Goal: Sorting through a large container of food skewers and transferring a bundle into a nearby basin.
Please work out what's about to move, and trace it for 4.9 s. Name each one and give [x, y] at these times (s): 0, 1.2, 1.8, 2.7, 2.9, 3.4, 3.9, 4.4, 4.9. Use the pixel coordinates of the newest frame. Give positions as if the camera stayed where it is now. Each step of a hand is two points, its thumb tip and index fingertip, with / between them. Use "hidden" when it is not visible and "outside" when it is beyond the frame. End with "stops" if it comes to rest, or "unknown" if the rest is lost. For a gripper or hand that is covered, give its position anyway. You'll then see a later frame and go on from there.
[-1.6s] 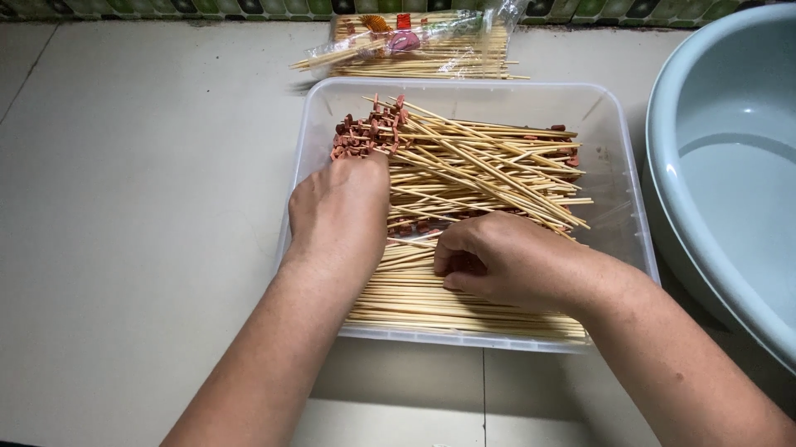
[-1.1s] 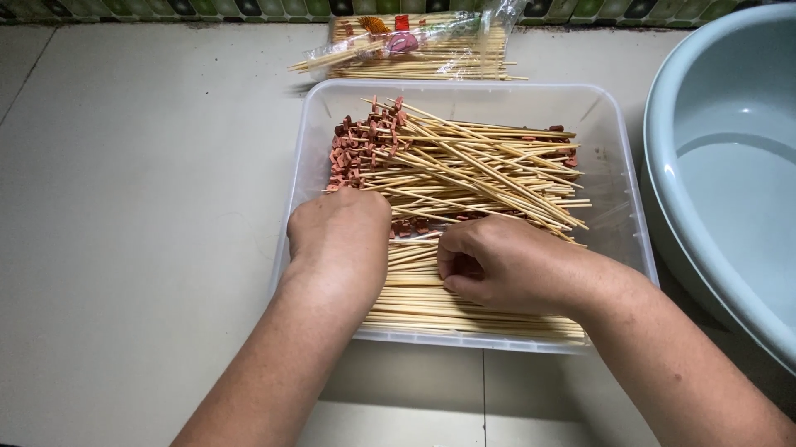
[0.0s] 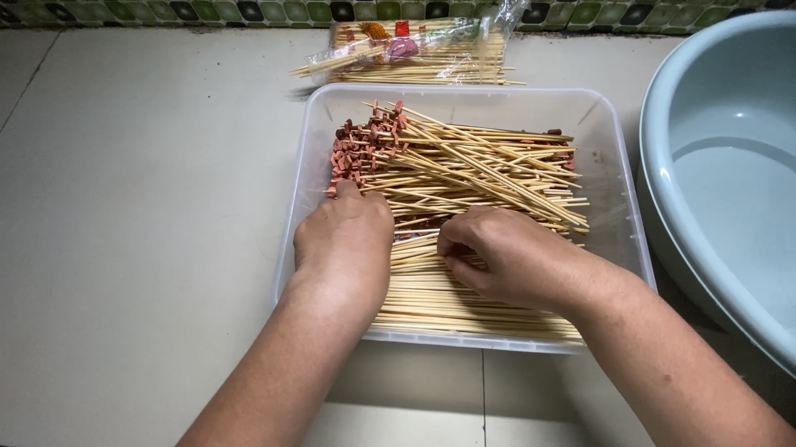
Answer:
left hand: [350, 230]/[360, 221] [343, 226]/[354, 216] [354, 225]/[358, 218] [345, 244]/[359, 224] [339, 244]/[355, 227] [346, 233]/[355, 231] [353, 236]/[363, 240] [351, 236]/[364, 248] [342, 246]/[359, 255]

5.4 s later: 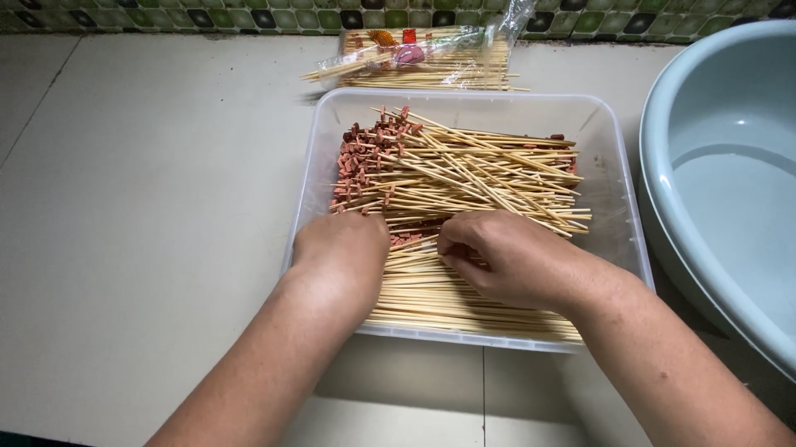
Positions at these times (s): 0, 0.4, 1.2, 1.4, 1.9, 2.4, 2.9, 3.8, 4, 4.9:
bamboo skewers: hidden hidden [441, 240] [442, 221] [453, 182] [454, 185] [457, 185] hidden hidden hidden
small pink sausage slices: hidden hidden hidden [375, 140] [386, 133] [391, 142] hidden hidden hidden hidden
left hand: [350, 242]/[364, 251] [353, 249]/[365, 243] [338, 177]/[367, 160] [372, 132]/[374, 108] [382, 136]/[373, 116] [389, 151]/[378, 128] [403, 160]/[399, 144] [391, 151]/[380, 115] [394, 209]/[391, 211] [347, 229]/[358, 239]
right hand: [463, 268]/[456, 263] [466, 266]/[455, 262] [460, 252]/[456, 250] [450, 238]/[443, 235] [473, 203]/[444, 175] [477, 207]/[447, 177] [481, 209]/[449, 176] [490, 180]/[477, 166] [461, 233]/[445, 221] [460, 287]/[459, 283]

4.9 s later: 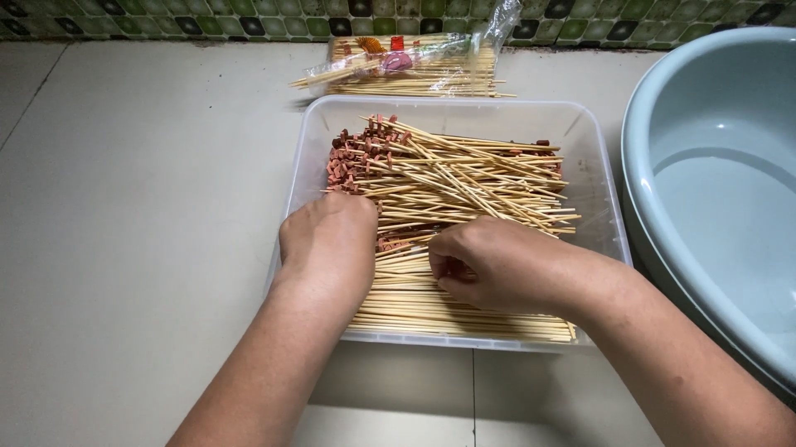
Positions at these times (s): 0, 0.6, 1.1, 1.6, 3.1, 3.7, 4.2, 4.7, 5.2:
bamboo skewers: hidden hidden hidden hidden hidden hidden hidden [426, 202] [432, 175]
left hand: [343, 231]/[353, 241] [344, 242]/[353, 253] [338, 250]/[354, 255] [336, 178]/[340, 166] [324, 156]/[337, 165] [343, 186]/[345, 175] [348, 169]/[352, 164] [346, 127]/[351, 127] [370, 146]/[376, 142]
right hand: [455, 289]/[454, 285] [438, 293]/[440, 285] [441, 289]/[440, 280] [444, 287]/[446, 282] [444, 282]/[444, 276] [442, 279]/[444, 276] [443, 274]/[443, 270] [445, 224]/[422, 212] [455, 211]/[425, 172]

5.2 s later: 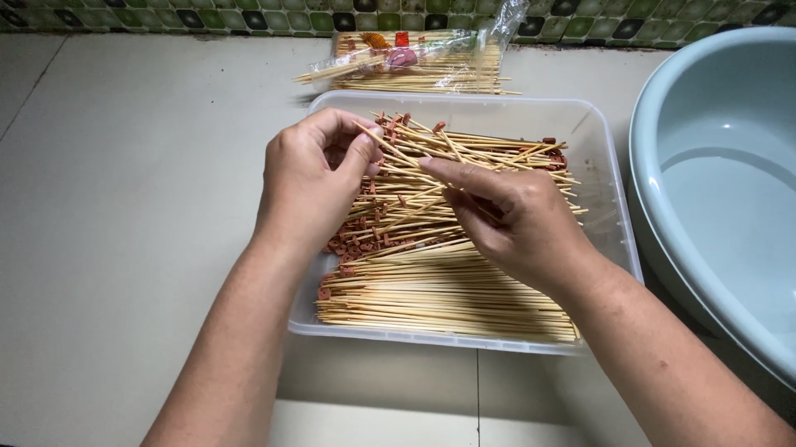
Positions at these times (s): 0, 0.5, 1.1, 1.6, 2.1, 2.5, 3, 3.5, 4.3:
small pink sausage slices: [369, 134] [370, 120] [362, 110] [369, 115] hidden hidden hidden hidden hidden
left hand: [370, 141]/[377, 137] [365, 129]/[373, 122] [356, 122]/[359, 108] [361, 128]/[364, 112] [365, 127]/[362, 109] [368, 149]/[369, 141] [357, 209]/[362, 225] [363, 220]/[365, 216] [355, 226]/[354, 226]
right hand: [456, 207]/[426, 168] [464, 203]/[430, 159] [464, 203]/[432, 160] [461, 202]/[431, 163] [476, 180]/[452, 150] [501, 166]/[482, 163] [429, 291]/[441, 278] [436, 290]/[445, 281] [442, 293]/[449, 283]

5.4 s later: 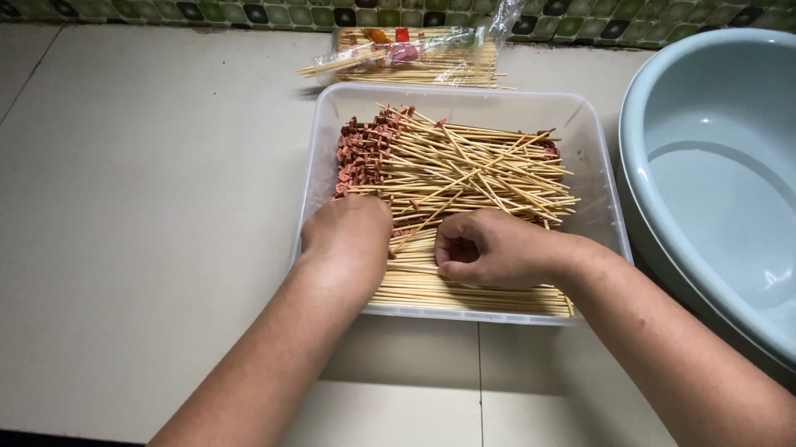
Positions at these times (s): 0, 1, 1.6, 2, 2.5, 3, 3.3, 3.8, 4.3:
bamboo skewers: hidden hidden hidden hidden [439, 204] [443, 164] [449, 170] [451, 172] [459, 175]
left hand: [357, 233]/[369, 239] [345, 171]/[351, 164] [371, 147]/[354, 167] [341, 158]/[350, 157] [377, 131]/[391, 113] [391, 140]/[388, 122] [383, 137]/[378, 120] [385, 148]/[387, 135] [389, 158]/[394, 140]
right hand: [450, 280]/[456, 276] [448, 282]/[454, 277] [450, 278]/[453, 271] [452, 274]/[454, 267] [448, 210]/[441, 206] [469, 184]/[440, 163] [472, 189]/[441, 164] [473, 191]/[445, 166] [478, 192]/[447, 171]

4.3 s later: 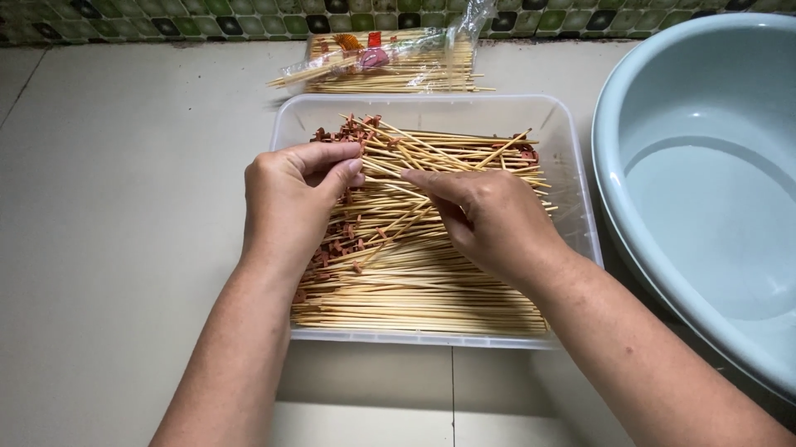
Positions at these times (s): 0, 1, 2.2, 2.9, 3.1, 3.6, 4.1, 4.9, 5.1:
bamboo skewers: [425, 186] [427, 168] hidden hidden hidden hidden hidden hidden hidden
left hand: [351, 169]/[356, 151] [360, 149]/[359, 128] [349, 139]/[336, 135] [352, 231]/[357, 219] [354, 235]/[360, 217] [353, 232]/[359, 218] [356, 227]/[352, 208] [347, 231]/[349, 227] [354, 238]/[352, 228]
right hand: [446, 203]/[413, 182] [450, 173]/[433, 180] [467, 171]/[460, 155] [427, 291]/[426, 285] [428, 292]/[429, 282] [430, 292]/[433, 284] [426, 290]/[437, 280] [432, 285]/[437, 282] [432, 285]/[438, 281]

